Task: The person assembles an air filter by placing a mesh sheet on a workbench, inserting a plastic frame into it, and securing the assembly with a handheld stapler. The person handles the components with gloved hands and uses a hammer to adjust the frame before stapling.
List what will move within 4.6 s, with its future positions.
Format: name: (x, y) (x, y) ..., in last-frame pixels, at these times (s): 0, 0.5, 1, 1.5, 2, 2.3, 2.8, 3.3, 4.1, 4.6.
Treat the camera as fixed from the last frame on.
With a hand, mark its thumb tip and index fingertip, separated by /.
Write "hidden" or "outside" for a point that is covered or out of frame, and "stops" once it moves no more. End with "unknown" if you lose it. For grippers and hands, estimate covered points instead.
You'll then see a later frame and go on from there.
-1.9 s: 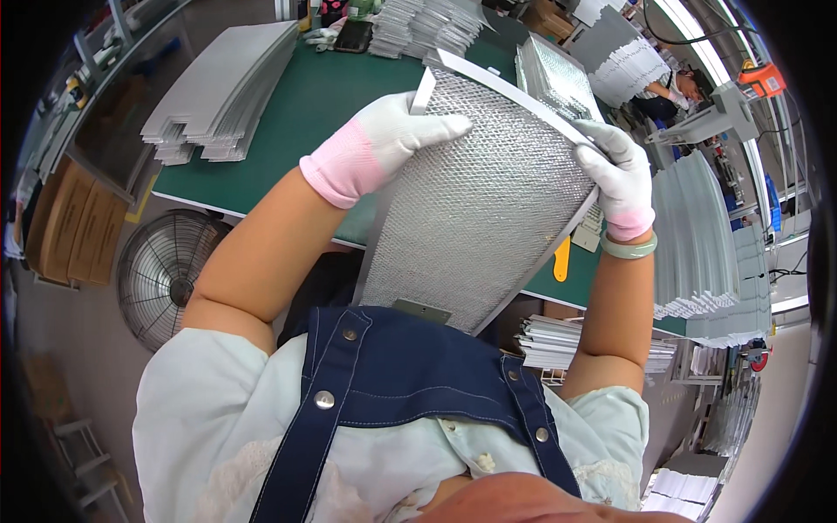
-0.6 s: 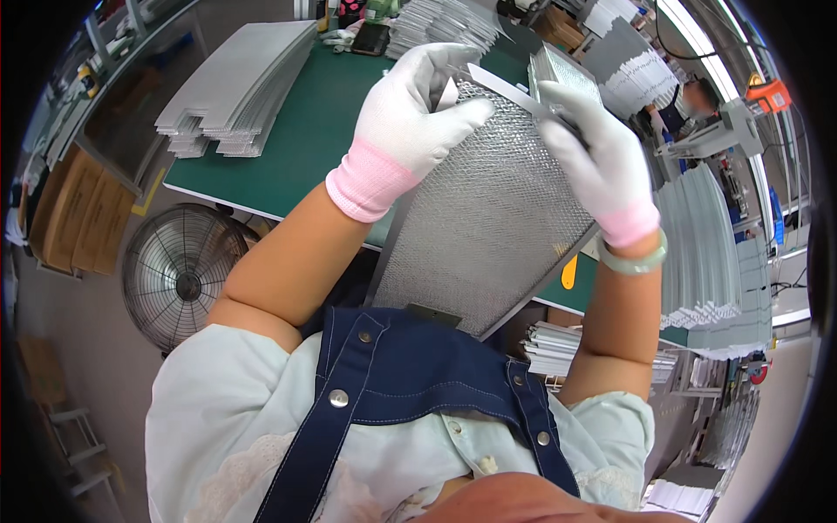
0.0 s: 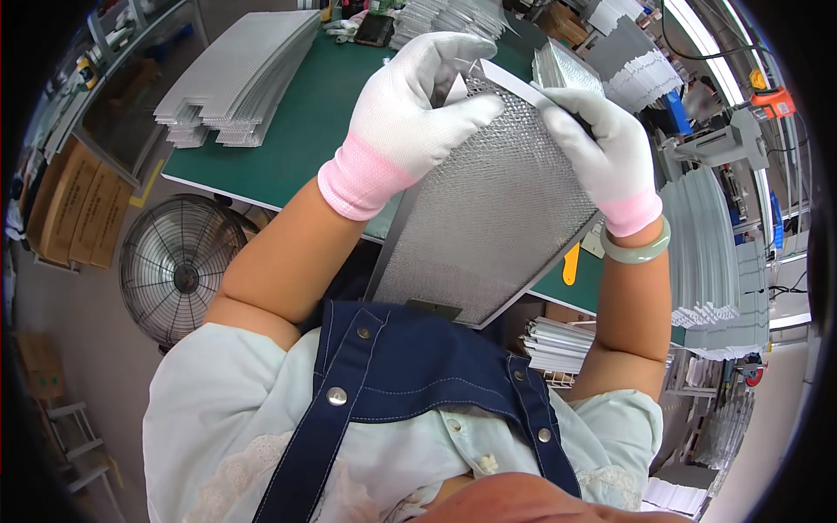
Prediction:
aluminium-framed mesh filter: (484, 203) (487, 201) (495, 202) (483, 208) (476, 201) (475, 199) (479, 199) (472, 203) (467, 199) (474, 194)
left hand: (497, 108)/(483, 54) (490, 94)/(472, 44) (491, 103)/(479, 53) (485, 109)/(468, 60) (473, 95)/(448, 52) (468, 89)/(447, 51) (466, 90)/(454, 54) (468, 96)/(451, 59) (443, 82)/(424, 55) (459, 86)/(469, 65)
right hand: (548, 115)/(546, 99) (595, 128)/(597, 99) (566, 125)/(560, 107) (529, 116)/(538, 96) (544, 117)/(554, 114) (535, 122)/(548, 118) (540, 117)/(538, 107) (510, 104)/(514, 86) (521, 104)/(526, 80) (551, 131)/(549, 125)

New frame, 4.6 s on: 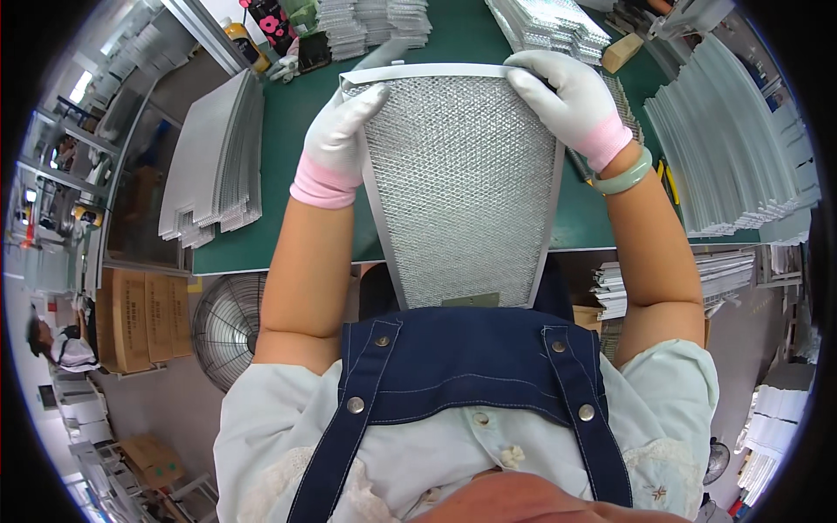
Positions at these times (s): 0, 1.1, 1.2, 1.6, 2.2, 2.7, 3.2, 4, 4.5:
aluminium-framed mesh filter: (460, 186) (461, 196) (463, 194) (458, 195) (457, 206) (450, 206) (454, 208) (444, 178) (452, 196)
left hand: (380, 85)/(388, 52) (381, 99)/(362, 73) (384, 93)/(364, 66) (389, 102)/(364, 66) (384, 123)/(356, 76) (373, 134)/(342, 82) (379, 115)/(354, 81) (358, 87)/(356, 71) (384, 119)/(383, 112)
right hand: (511, 76)/(510, 67) (459, 86)/(466, 69) (434, 82)/(437, 58) (413, 90)/(414, 78) (412, 106)/(412, 78) (399, 103)/(393, 88) (400, 109)/(394, 77) (562, 79)/(580, 53) (602, 203)/(618, 189)

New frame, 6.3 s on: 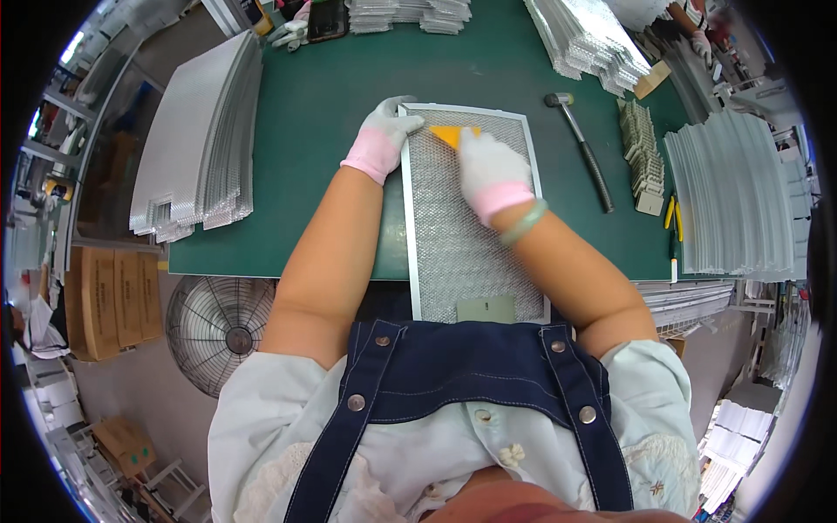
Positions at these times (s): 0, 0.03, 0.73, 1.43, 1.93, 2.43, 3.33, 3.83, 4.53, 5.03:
aluminium-framed mesh filter: (468, 216) (471, 213) (612, 148) (482, 161) (534, 129) (529, 130) (531, 94) (550, 110) (546, 124) (553, 121)
yellow plastic scraper: (454, 136) (461, 136) (604, 225) stops
black-handled mallet: (581, 145) (581, 145) (591, 166) (636, 157) (665, 219) (696, 250) (677, 271) stops
orange power screwdriver with grey screw feeder: hidden hidden hidden hidden hidden hidden hidden (739, 84) (734, 164) (679, 116)
right hand: (472, 152)/(473, 137) (483, 158)/(482, 138) (600, 184)/(608, 174) (633, 204)/(640, 191) (682, 275)/(695, 243) (717, 281)/(717, 260) unknown

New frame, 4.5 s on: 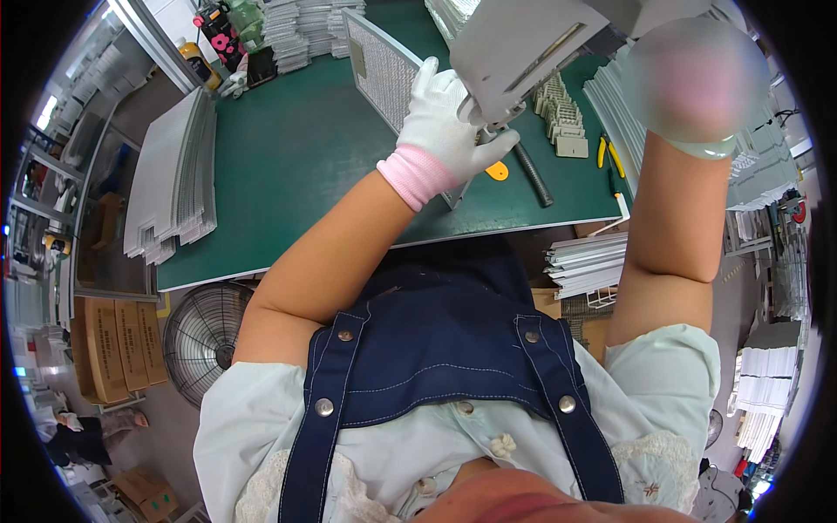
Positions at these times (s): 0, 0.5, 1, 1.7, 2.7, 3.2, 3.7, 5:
aluminium-framed mesh filter: (392, 92) (393, 87) (391, 90) (397, 84) (377, 146) (472, 217) (506, 230) (497, 220)
orange power screwdriver with grey screw feeder: (562, 39) (513, 36) (513, 56) (513, 14) (592, 90) (640, 119) (595, 95) (510, 89)
left hand: (512, 142)/(505, 110) (508, 137)/(502, 102) (511, 136)/(501, 104) (499, 142)/(484, 115) (324, 77)/(300, 57) (423, 202)/(416, 185) (463, 218)/(454, 204) (477, 196)/(480, 175)

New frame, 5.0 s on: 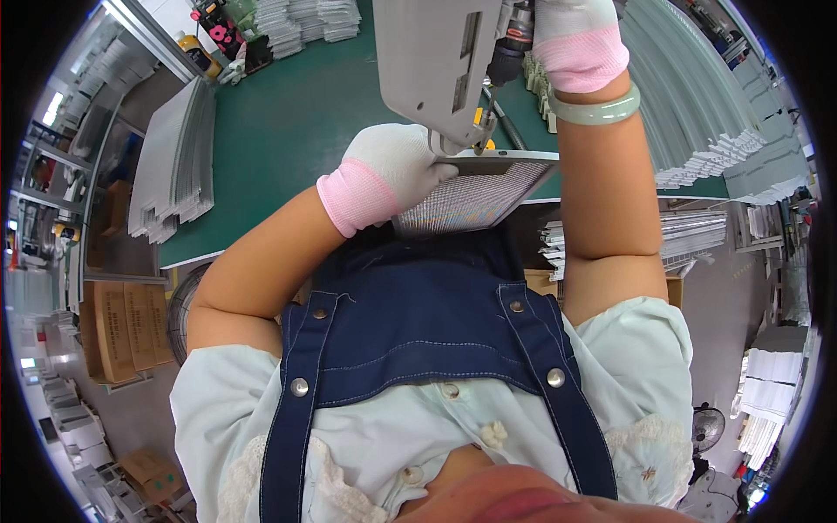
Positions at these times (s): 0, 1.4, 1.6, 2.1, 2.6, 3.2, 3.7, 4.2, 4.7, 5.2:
aluminium-framed mesh filter: (473, 191) (337, 112) (367, 133) stops
orange power screwdriver with grey screw feeder: (468, 55) (566, 73) (568, 102) (559, 127) (555, 139) (553, 163) (532, 160) (496, 148) (514, 157) (513, 164)
green-handled screwdriver: (610, 157) (610, 157) (610, 157) (610, 157) (610, 157) (610, 157) (610, 157) (628, 152) (646, 147) (637, 212)
left hand: (450, 167)/(455, 146) (296, 194)/(300, 167) (365, 195)/(366, 162) (506, 220)/(514, 149) (508, 213)/(526, 163) (512, 237)/(526, 195) (514, 189)/(520, 104) (543, 109)/(525, 91) (546, 107)/(518, 78) (551, 111)/(524, 82)
right hand: outside (600, 25)/(607, 13) (584, 60)/(595, 45) (556, 103)/(559, 63) (556, 117)/(550, 78) (546, 149)/(532, 100) (536, 135)/(509, 97) (573, 138)/(590, 121) (654, 147)/(659, 141) (692, 255)/(689, 162)

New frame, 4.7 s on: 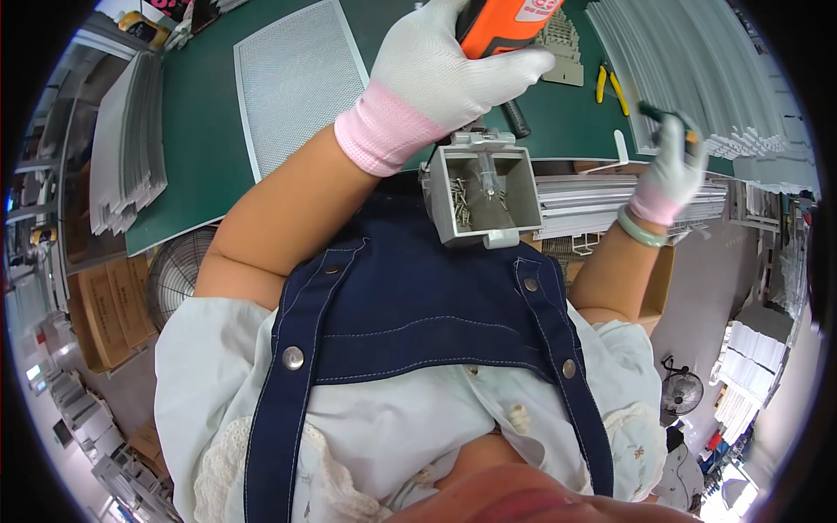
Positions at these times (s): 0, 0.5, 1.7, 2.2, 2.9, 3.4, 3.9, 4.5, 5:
orange power screwdriver with grey screw feeder: (490, 124) (487, 133) (499, 140) (506, 149) (497, 147) stops
green-handled screwdriver: (660, 118) (653, 249) (645, 225) (602, 349) (646, 280) (733, 227) (627, 214) (634, 240) (629, 240)
left hand: (540, 61)/(502, 17) (547, 67)/(510, 23) (556, 76)/(528, 40) (565, 88)/(529, 49) (558, 89)/(527, 50) (551, 89)/(534, 35) (546, 91)/(529, 37) (550, 89)/(530, 41) (548, 87)/(527, 51)
right hand: (672, 121)/(678, 115) (706, 343)/(753, 236) (669, 316)/(734, 160) (565, 425)/(648, 370) (708, 347)/(761, 256) (799, 245)/(757, 230) (724, 269)/(745, 163) (691, 313)/(723, 223) (692, 339)/(733, 244)

